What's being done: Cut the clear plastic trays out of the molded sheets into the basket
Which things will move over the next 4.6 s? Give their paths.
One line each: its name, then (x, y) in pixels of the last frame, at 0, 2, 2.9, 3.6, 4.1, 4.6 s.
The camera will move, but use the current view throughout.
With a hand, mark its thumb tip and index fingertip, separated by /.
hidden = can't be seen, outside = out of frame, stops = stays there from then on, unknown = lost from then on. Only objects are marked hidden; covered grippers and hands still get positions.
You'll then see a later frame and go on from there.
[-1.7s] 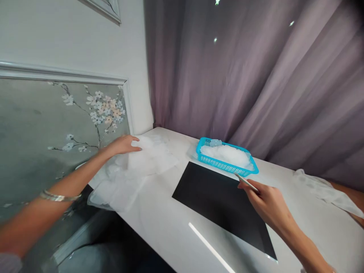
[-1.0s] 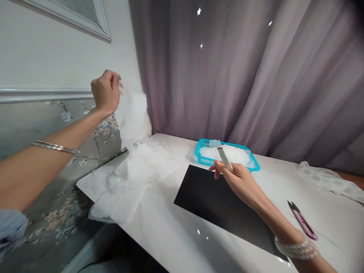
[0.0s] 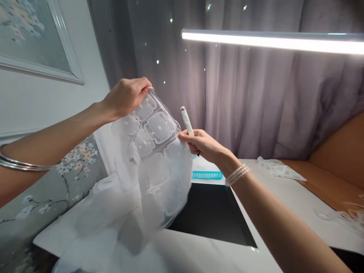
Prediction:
white craft knife: (187, 123) (245, 134) (205, 241) (239, 211) (237, 155) (207, 158)
clear molded tray sheet section: (156, 136) (239, 182) (228, 203) (241, 215) (244, 185) (220, 196)
large translucent molded sheet: (117, 197) (125, 206) (138, 195) (131, 203) (129, 197) (127, 192)
left hand: (148, 89)/(150, 91) (175, 175)/(171, 167) (204, 229)/(199, 222) (172, 189)/(173, 197) unknown
right hand: (176, 134)/(184, 141) (248, 141)/(247, 141) (211, 228)/(210, 228) (234, 204)/(231, 206) (238, 159)/(235, 161) (208, 150)/(206, 153)

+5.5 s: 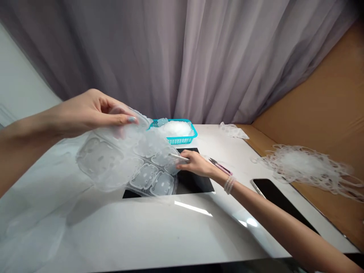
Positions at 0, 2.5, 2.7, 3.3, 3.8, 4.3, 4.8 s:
white craft knife: (180, 157) hidden (212, 111) (197, 157) (192, 160) (191, 172) (185, 179)
clear molded tray sheet section: (134, 159) (154, 171) stops

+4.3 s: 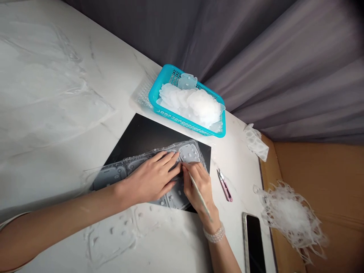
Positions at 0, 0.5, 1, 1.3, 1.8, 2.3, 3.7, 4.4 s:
white craft knife: (197, 191) (184, 192) (195, 192) (193, 197) (192, 190) (271, 177) (238, 183) (232, 210)
clear molded tray sheet section: (142, 193) (142, 193) (142, 193) (142, 193) (142, 193) (161, 186) (160, 192) (160, 192)
clear plastic tray: (189, 153) (189, 153) (189, 153) (189, 153) (189, 153) (221, 155) (183, 154) (187, 155)
left hand: (176, 180)/(179, 166) (175, 179)/(180, 163) (174, 180)/(178, 164) (174, 180)/(179, 161) (173, 179)/(180, 159) (182, 175)/(186, 158) (189, 144)/(193, 145) (183, 136)/(193, 145)
right hand: (186, 169)/(180, 169) (182, 167)/(177, 157) (184, 166)/(177, 158) (183, 167)/(179, 157) (189, 162)/(180, 152) (252, 161)/(245, 156) (216, 158)/(226, 168) (212, 167)/(228, 181)

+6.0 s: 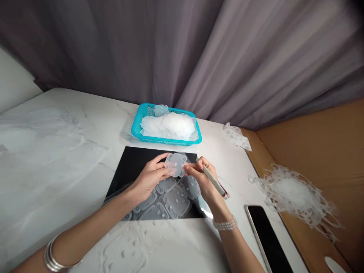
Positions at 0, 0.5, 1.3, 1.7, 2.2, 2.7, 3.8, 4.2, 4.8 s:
white craft knife: (213, 180) (194, 136) (201, 172) (218, 168) (208, 186) (204, 197) (220, 181) (259, 181) (205, 177)
clear molded tray sheet section: (152, 205) (152, 205) (155, 199) (151, 197) (146, 194) (144, 197) (146, 192) (150, 190) (151, 193)
clear plastic tray: (176, 165) (187, 123) hidden hidden hidden hidden hidden hidden hidden
clear plastic tray: (191, 187) (191, 187) (189, 180) (189, 171) (188, 168) (188, 168) (192, 169) (219, 169) (184, 183)
clear plastic tray: hidden (165, 182) (163, 175) (163, 171) (163, 166) stops
left hand: (174, 169)/(172, 153) (168, 161)/(173, 156) (159, 160)/(158, 162) (167, 167)/(169, 162) (177, 194)/(185, 179) (179, 194)/(184, 180) (176, 197)/(184, 181) (185, 191)/(189, 180) (192, 186)/(192, 186)
right hand: (186, 165)/(201, 169) (198, 120)/(203, 130) (192, 164)/(197, 166) (208, 153)/(204, 150) (190, 177)/(185, 176) (190, 182)/(185, 184) (207, 171)/(202, 170) (239, 168)/(234, 165) (197, 174)/(196, 186)

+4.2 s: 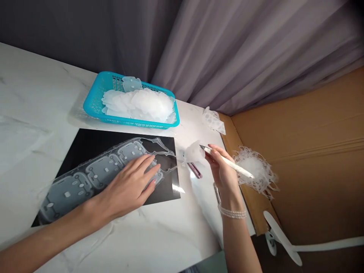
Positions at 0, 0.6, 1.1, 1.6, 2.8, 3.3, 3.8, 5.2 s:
white craft knife: (229, 162) (178, 162) (171, 153) (179, 154) (201, 163) (190, 154) (192, 114) (141, 177)
clear molded tray sheet section: (108, 182) (105, 187) (105, 187) (105, 187) (105, 187) (105, 187) (99, 193) (105, 196)
clear plastic tray: (193, 152) (153, 170) (148, 168) (143, 171) (147, 166) (148, 168) (175, 105) hidden
left hand: (156, 177)/(162, 166) (163, 172)/(164, 171) (158, 164)/(158, 168) (149, 158)/(159, 153) (135, 142)/(157, 151) (137, 143)/(158, 152) (125, 170)/(135, 153) (110, 183)/(120, 171)
right hand: (213, 151)/(208, 148) (169, 159)/(168, 171) (172, 158)/(169, 163) (161, 161)/(157, 164) (172, 159)/(164, 161) (168, 156)/(163, 160) (178, 106)/(177, 108) (119, 166)/(118, 169)

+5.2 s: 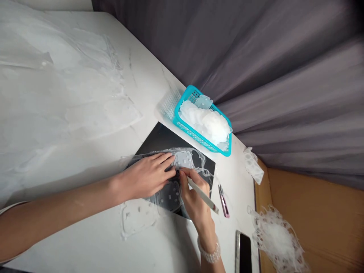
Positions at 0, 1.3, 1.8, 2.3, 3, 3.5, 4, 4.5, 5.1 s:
white craft knife: (199, 191) (184, 209) (180, 208) (181, 207) (238, 178) (258, 235) (205, 160) (201, 156) (218, 160)
clear plastic tray: (183, 159) (183, 159) (183, 159) (183, 159) (202, 163) (190, 171) (181, 175) (178, 161) (178, 159)
left hand: (168, 180)/(176, 173) (168, 179)/(177, 163) (167, 178)/(175, 163) (168, 178)/(176, 163) (164, 176)/(178, 163) (197, 157)/(200, 178) (197, 178)/(194, 178) (191, 157)/(189, 157) (182, 149)/(190, 150)
right hand: (182, 170)/(177, 170) (178, 179)/(175, 170) (177, 178)/(174, 168) (178, 178)/(174, 168) (225, 165)/(218, 157) (212, 201)/(199, 189) (197, 165)/(196, 175) (203, 161)/(200, 166) (197, 163)/(194, 167)

